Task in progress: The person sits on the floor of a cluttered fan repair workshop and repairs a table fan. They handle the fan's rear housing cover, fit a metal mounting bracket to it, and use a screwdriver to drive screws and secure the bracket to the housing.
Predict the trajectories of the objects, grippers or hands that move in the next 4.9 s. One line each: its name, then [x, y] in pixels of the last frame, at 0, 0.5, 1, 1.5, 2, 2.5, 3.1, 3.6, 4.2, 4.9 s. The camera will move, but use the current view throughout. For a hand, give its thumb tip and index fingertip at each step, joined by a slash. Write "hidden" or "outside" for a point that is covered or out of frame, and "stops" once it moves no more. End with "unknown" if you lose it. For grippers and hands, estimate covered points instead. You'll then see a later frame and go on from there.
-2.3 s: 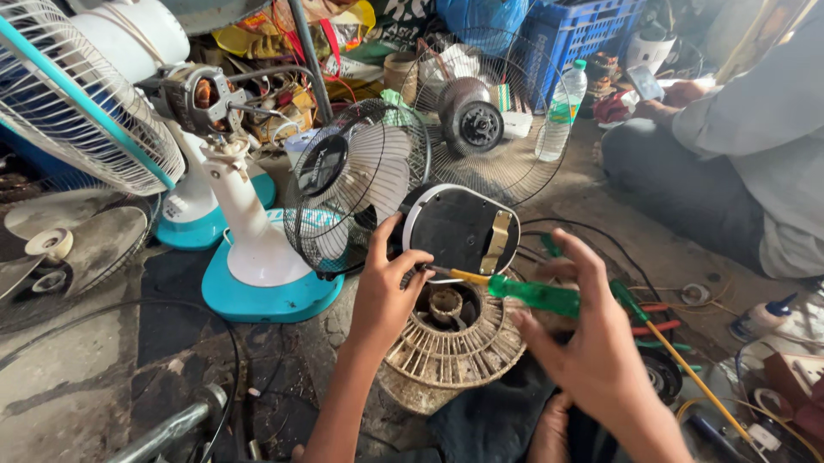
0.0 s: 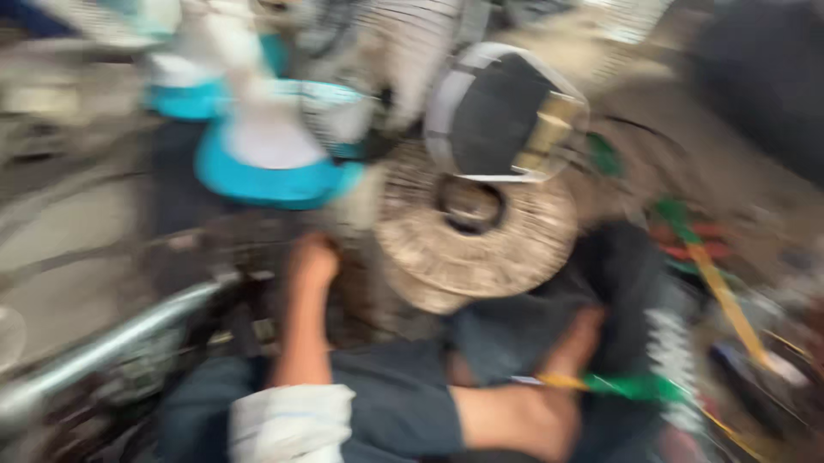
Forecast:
small black rubber foot with screw: hidden hidden hidden hidden [583, 248] [570, 152] [559, 143] [565, 143] [571, 133] hidden
left hand: [338, 236]/[338, 232] [381, 263]/[369, 247] [371, 244]/[352, 237] [341, 230]/[326, 227] [331, 229]/[319, 230] [336, 194]/[323, 189] [449, 213]/[435, 202] [460, 213]/[449, 206] [468, 212]/[454, 205] [584, 127]/[596, 121]
right hand: [753, 445]/[752, 439] outside outside [748, 387]/[750, 378] [599, 252]/[590, 235] [586, 152]/[579, 145] [567, 151]/[569, 140] [574, 148]/[573, 136] [579, 141]/[581, 127] [564, 146]/[575, 134]

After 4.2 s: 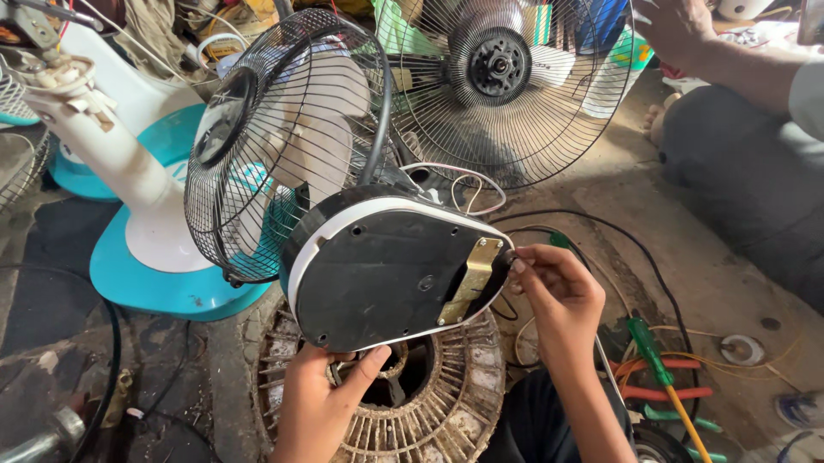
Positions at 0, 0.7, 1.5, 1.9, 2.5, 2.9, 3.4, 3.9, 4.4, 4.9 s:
green-handled screwdriver with short yellow shaft: hidden hidden hidden hidden [585, 356] [575, 353] [571, 357] [598, 331] stops
black table fan with oval base and brass bracket: [341, 199] [331, 204] [329, 195] [331, 194] [335, 196] [331, 194] [330, 192] [332, 193] [322, 187] [330, 191]
left hand: [383, 353]/[369, 338] [510, 280]/[524, 275] [490, 258]/[506, 248] [486, 259]/[501, 246] [488, 260]/[501, 250] [490, 259]/[500, 250] [488, 258]/[496, 250] [485, 260]/[496, 249] [474, 246]/[475, 228] [478, 258]/[501, 247]
right hand: [520, 267]/[521, 251] [505, 268]/[517, 256] outside outside [606, 390]/[632, 384] [591, 386]/[615, 382] [578, 392]/[606, 386] [613, 333]/[660, 341] [622, 344]/[670, 334] [614, 348]/[662, 337]

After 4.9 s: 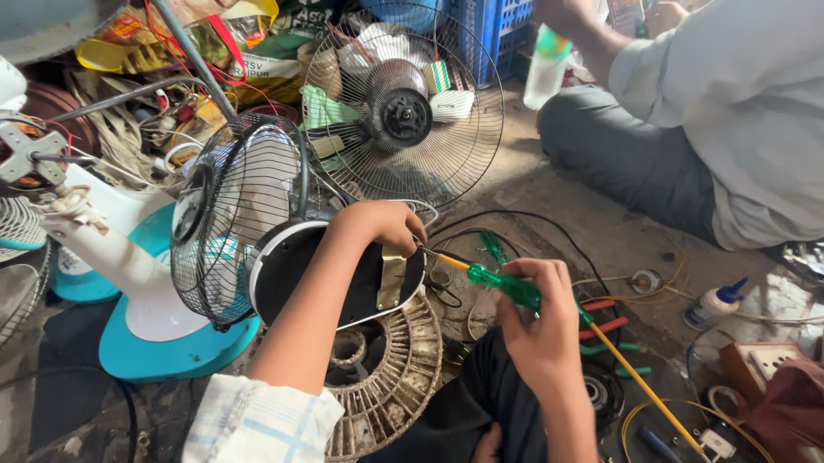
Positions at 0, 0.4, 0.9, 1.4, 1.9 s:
left hand: [407, 257]/[426, 246] [408, 252]/[436, 250] [407, 242]/[440, 246] stops
right hand: [492, 283]/[517, 265] [492, 283]/[518, 264] [484, 307]/[482, 267] [490, 286]/[491, 274] [492, 294]/[470, 259]

